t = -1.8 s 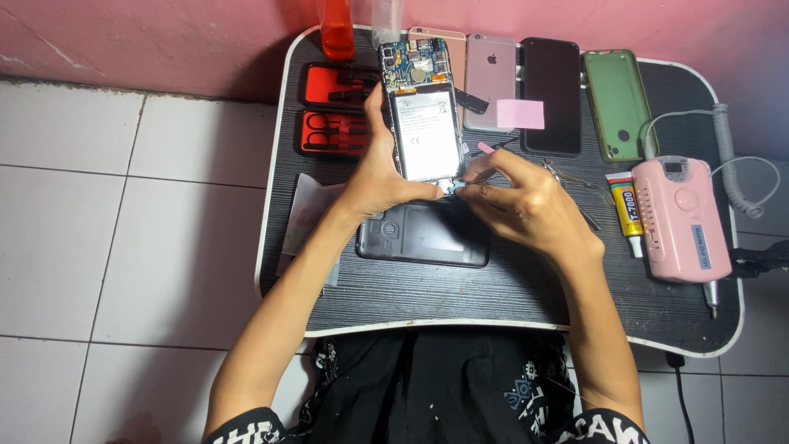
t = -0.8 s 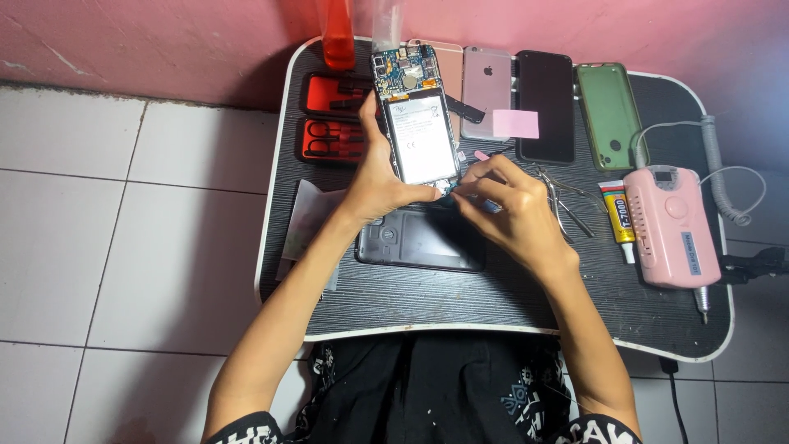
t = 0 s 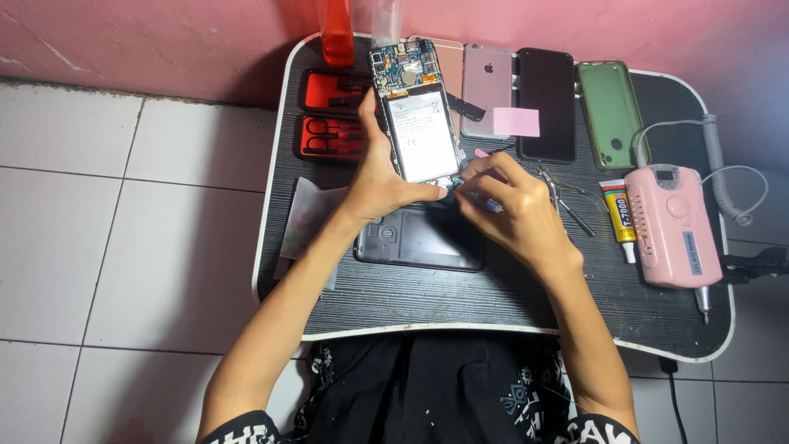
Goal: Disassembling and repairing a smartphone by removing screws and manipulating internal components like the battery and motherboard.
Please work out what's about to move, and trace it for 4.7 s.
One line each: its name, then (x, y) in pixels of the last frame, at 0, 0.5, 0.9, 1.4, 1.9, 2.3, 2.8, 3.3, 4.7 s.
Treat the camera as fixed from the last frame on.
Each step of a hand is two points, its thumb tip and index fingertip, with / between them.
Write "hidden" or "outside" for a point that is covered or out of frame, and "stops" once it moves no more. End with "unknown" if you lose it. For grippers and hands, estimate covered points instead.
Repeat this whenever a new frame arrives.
right hand: (455, 195)/(463, 194) (458, 188)/(459, 189) (457, 186)/(461, 182) (459, 186)/(458, 184) (461, 186)/(457, 189) (464, 186)/(461, 190) (464, 184)/(460, 191) (462, 184)/(459, 194) (476, 166)/(480, 163)

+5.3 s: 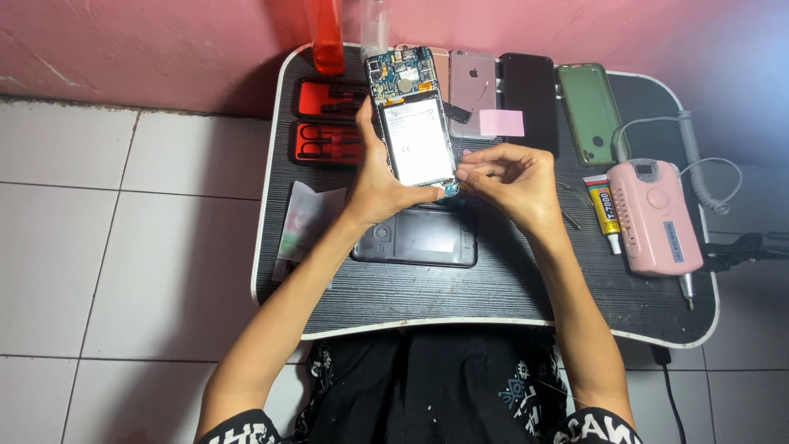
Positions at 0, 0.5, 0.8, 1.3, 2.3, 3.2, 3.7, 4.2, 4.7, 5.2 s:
right hand: (455, 176)/(463, 158) (451, 178)/(456, 153) (450, 181)/(455, 152) (453, 187)/(456, 151) (449, 183)/(459, 133) (446, 187)/(465, 131) (449, 179)/(473, 120) stops

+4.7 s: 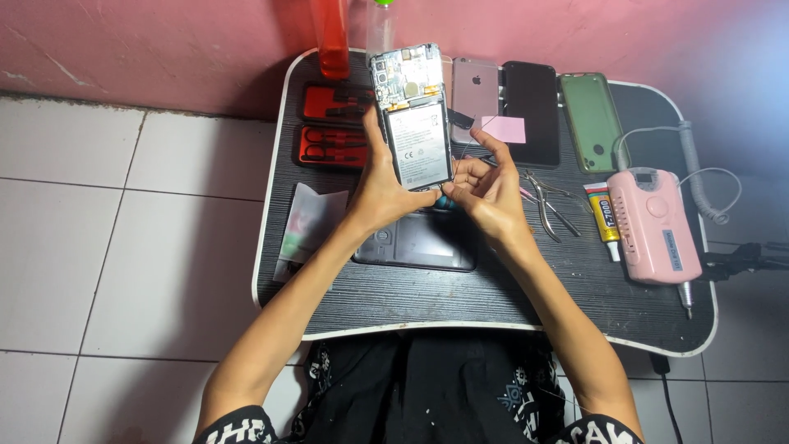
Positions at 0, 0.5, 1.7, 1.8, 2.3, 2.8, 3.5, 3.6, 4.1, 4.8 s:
opened smartphone with exposed battery and motherboard: (413, 122) (404, 125) (401, 122) (402, 123) (403, 121) (400, 120) (386, 112) stops
thin black antenna cable: (469, 142) (460, 134) (466, 127) (462, 135) (471, 127) (472, 125) (456, 106) (458, 106) (464, 101) (458, 106)
left hand: (449, 195)/(390, 95) (450, 191)/(386, 98) (449, 184)/(378, 95) (452, 186)/(380, 96) (463, 190)/(387, 97) (449, 188)/(376, 96) (439, 171)/(353, 97) (439, 173)/(352, 100) (440, 170)/(357, 102) (433, 171)/(356, 99)
right hand: (444, 189)/(474, 130) (451, 185)/(474, 129) (452, 178)/(469, 139) (453, 178)/(469, 140) (456, 181)/(471, 140) (451, 180)/(471, 135) (444, 173)/(443, 161) (446, 171)/(445, 162) (448, 171)/(448, 167) (437, 176)/(440, 171)

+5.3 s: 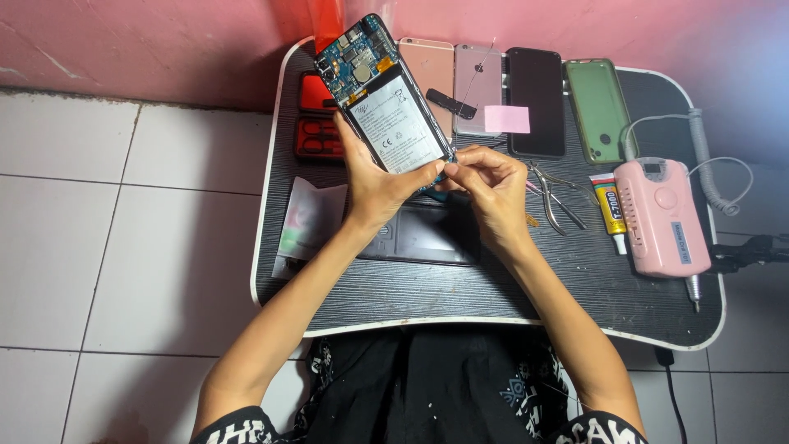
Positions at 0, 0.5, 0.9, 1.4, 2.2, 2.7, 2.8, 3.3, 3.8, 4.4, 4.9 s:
opened smartphone with exposed battery and motherboard: (385, 102) (395, 104) (395, 104) (394, 107) (392, 108) (393, 107) (392, 108) (396, 106) stops
left hand: (434, 164)/(351, 87) (436, 169)/(367, 89) (438, 174)/(372, 95) (441, 168)/(376, 91) (443, 163)/(371, 89) (447, 165)/(375, 85) (442, 162)/(369, 84) (451, 169)/(377, 88) (451, 170)/(367, 87) (460, 174)/(377, 87) (455, 178)/(380, 88)
right hand: (447, 163)/(446, 163) (452, 168)/(454, 169) (453, 172)/(458, 172) (449, 166)/(452, 166) (454, 166)/(453, 168) (464, 165)/(453, 165) (463, 165)/(452, 164) (458, 168)/(455, 165) (457, 167)/(455, 165) (461, 160)/(462, 156) (461, 164)/(464, 157)

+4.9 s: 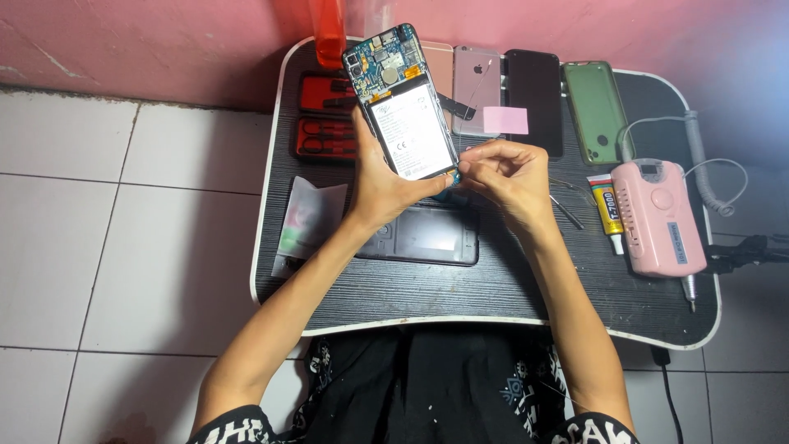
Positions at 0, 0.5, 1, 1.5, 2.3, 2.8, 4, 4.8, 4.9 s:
opened smartphone with exposed battery and motherboard: (402, 111) (409, 116) (413, 120) (413, 120) (417, 125) (423, 130) (426, 132) stops
thin black antenna cable: (469, 111) (473, 119) (471, 122) (472, 123) (472, 126) (468, 135) stops
left hand: (455, 179)/(381, 90) (453, 185)/(388, 91) (455, 188)/(391, 89) (456, 190)/(396, 89) (454, 198)/(397, 90) (454, 202)/(400, 98) (458, 203)/(408, 100) (466, 209)/(413, 103) (466, 212)/(416, 104)
right hand: (460, 165)/(463, 159) (461, 173)/(464, 165) (464, 175)/(466, 168) (466, 177)/(469, 168) (460, 183)/(462, 173) (459, 183)/(462, 176) (466, 181)/(472, 160) (467, 171)/(481, 143) (469, 166)/(482, 140)

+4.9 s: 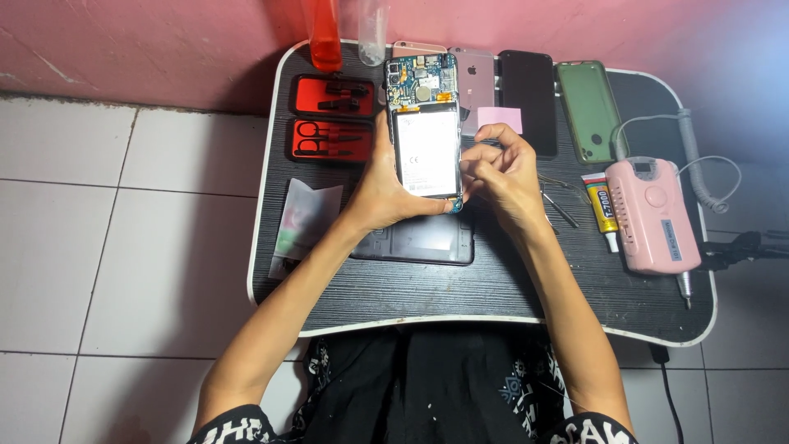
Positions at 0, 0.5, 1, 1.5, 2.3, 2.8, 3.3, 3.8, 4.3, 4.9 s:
opened smartphone with exposed battery and motherboard: (425, 133) (429, 138) (432, 140) (433, 142) (406, 114) stops
thin black antenna cable: (464, 137) (467, 142) (469, 143) (469, 145) (439, 121) stops
left hand: (462, 210)/(411, 104) (456, 213)/(410, 106) (461, 214)/(413, 105) (459, 214)/(416, 108) (437, 186)/(388, 85) stops
right hand: (465, 165)/(478, 139) (464, 170)/(479, 139) (466, 167)/(477, 136) (469, 164)/(475, 137) (569, 113)/(573, 109) (559, 130)/(561, 125) (542, 138)/(537, 134) (485, 158)/(483, 145) (469, 159)/(466, 161) (470, 161)/(475, 159)

